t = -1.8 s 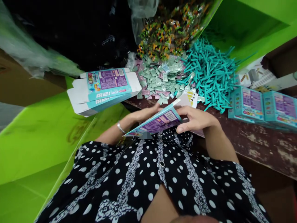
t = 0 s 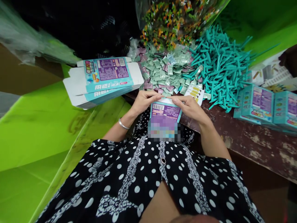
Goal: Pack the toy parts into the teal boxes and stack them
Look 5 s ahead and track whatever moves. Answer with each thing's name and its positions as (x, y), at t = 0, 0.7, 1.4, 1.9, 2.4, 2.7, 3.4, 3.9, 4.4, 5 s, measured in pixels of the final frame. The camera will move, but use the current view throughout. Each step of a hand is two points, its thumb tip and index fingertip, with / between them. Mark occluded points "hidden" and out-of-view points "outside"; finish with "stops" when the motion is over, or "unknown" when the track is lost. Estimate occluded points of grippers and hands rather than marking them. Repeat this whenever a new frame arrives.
teal toy box: (165, 118) (162, 95) (151, 122) (149, 118) (144, 115) (146, 114) (154, 108) (153, 109) (153, 108) (155, 105)
white instruction card: (194, 95) (194, 95) (192, 98) (208, 85) hidden hidden hidden hidden hidden hidden
teal toy hammer: hidden hidden hidden hidden hidden hidden (214, 103) (138, 27) (134, 15) (208, 33)
left hand: (163, 97)/(163, 99) (146, 94)/(143, 77) (156, 118)/(150, 113) (152, 112)/(147, 109) (147, 110)/(142, 108) (148, 107)/(141, 106) (154, 100)/(148, 101) (155, 99)/(151, 100) (155, 99)/(151, 100) (155, 95)/(153, 96)
right hand: (171, 101)/(163, 101) (183, 116)/(185, 101) (187, 110)/(191, 102) (209, 88)/(209, 93) (173, 88)/(168, 87) (171, 85)/(170, 87) (205, 85)/(211, 90) (140, 42)/(141, 43) (132, 32)/(136, 32) (195, 28)/(204, 41)

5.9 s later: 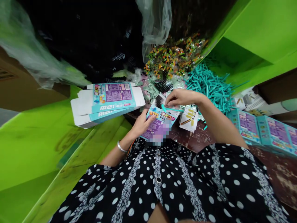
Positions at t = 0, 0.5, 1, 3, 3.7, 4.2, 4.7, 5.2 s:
teal toy box: (160, 124) (159, 116) (164, 133) (176, 131) (170, 133) (161, 128) (167, 130) (172, 133)
teal toy hammer: (171, 110) (165, 116) (137, 136) hidden hidden hidden hidden hidden
black perforated toy piece: (159, 101) (160, 98) (155, 114) hidden hidden hidden hidden hidden
teal toy hammer: hidden hidden hidden hidden hidden (207, 125) (237, 105) (181, 115)
left hand: (156, 115)/(152, 114) (153, 114)/(151, 110) (157, 127)/(156, 127) (166, 134)/(162, 118) (164, 127)/(161, 116) (157, 122)/(153, 113) (164, 125)/(161, 113) (167, 129)/(164, 114)
right hand: (166, 104)/(167, 106) (174, 71)/(174, 72) (199, 60)/(198, 59) unknown

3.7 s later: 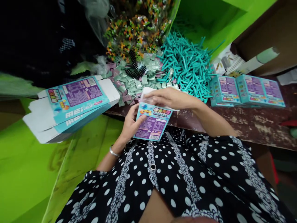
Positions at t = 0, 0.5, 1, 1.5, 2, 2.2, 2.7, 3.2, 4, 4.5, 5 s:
teal toy box: (152, 119) (145, 116) (151, 116) (156, 118) (155, 122) (155, 119) (155, 119) (155, 119) (158, 118) (154, 117) (153, 117)
teal toy hammer: hidden (193, 99) (215, 70) (159, 97) (156, 101) (155, 103) (156, 103) (164, 100) (166, 72) (208, 52) (219, 51)
left hand: (145, 115)/(141, 104) (138, 112)/(133, 103) (146, 112)/(141, 100) (149, 116)/(144, 101) (149, 117)/(144, 102) (148, 118)/(142, 102) (149, 119)/(143, 101) (148, 118)/(142, 101) (153, 113)/(151, 100) (149, 110)/(147, 100) (148, 109)/(145, 99)
right hand: (155, 97)/(149, 98) (195, 99)/(191, 98) (216, 67)/(220, 64) (153, 89)/(155, 86) (149, 101)/(148, 98) (157, 94)/(157, 95) (160, 101)/(159, 103) (158, 95)/(159, 94) (169, 61)/(173, 59) (207, 49)/(210, 46) (213, 58)/(211, 58)

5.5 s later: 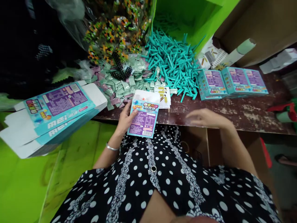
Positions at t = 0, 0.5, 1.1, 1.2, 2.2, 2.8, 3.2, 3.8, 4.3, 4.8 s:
teal toy box: (143, 116) (140, 115) (147, 116) (144, 115) (145, 115) (139, 117) (141, 121) (143, 124) (143, 130) (145, 128)
teal toy hammer: hidden (169, 75) (146, 90) (148, 90) (157, 109) (143, 105) hidden hidden hidden hidden
left hand: (138, 110)/(134, 100) (134, 111)/(128, 99) (140, 114)/(133, 98) (137, 114)/(129, 98) (137, 127)/(124, 110) (133, 126)/(116, 109) (135, 121)/(123, 104) (135, 122)/(127, 106) (127, 107)/(128, 111) (140, 108)/(140, 108)
right hand: (188, 121)/(186, 120) (169, 74)/(168, 75) (139, 96)/(153, 99) (140, 95)/(153, 98) (158, 112)/(170, 107) (146, 102)/(139, 100) (143, 107)/(139, 100) (156, 110)/(153, 104) (152, 108)/(157, 108) (146, 112)/(141, 111)

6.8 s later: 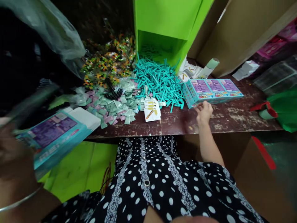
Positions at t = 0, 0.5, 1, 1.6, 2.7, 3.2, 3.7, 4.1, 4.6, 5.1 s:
teal toy box: hidden (105, 159) (119, 157) (119, 144) (132, 142) (131, 142) (130, 145) (128, 125) (123, 149) (120, 147)
right hand: (204, 97)/(202, 103) (124, 134)/(116, 109) (129, 144)/(126, 140) (131, 141)/(127, 134) (137, 122)/(143, 120) (132, 121)/(129, 123) (135, 128)/(126, 125) (147, 128)/(148, 118) (154, 122)/(153, 113) (156, 111)/(158, 112)

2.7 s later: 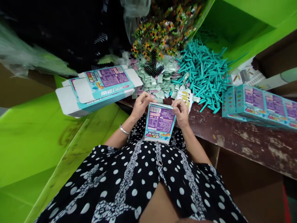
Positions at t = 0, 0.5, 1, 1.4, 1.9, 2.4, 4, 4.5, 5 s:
teal toy box: (160, 123) (159, 122) (157, 125) (163, 106) (146, 124) (144, 122) (140, 116) (148, 113) (145, 113)
small pale green sachet: hidden hidden hidden hidden hidden hidden (196, 69) (188, 75) hidden
left hand: (152, 98)/(150, 100) (158, 101)/(158, 102) (154, 113)/(157, 109) (147, 101)/(143, 89) (154, 117)/(150, 116) (149, 114)/(144, 114) (142, 105)/(139, 108) (150, 103)/(147, 105) (145, 103)/(142, 107)
right hand: (172, 107)/(175, 107) (167, 104)/(161, 104) (167, 112)/(158, 105) (178, 117)/(180, 108) (181, 114)/(185, 105) (190, 105)/(190, 106) (192, 69)/(197, 72) (186, 74)/(186, 77) (196, 74)/(195, 78)

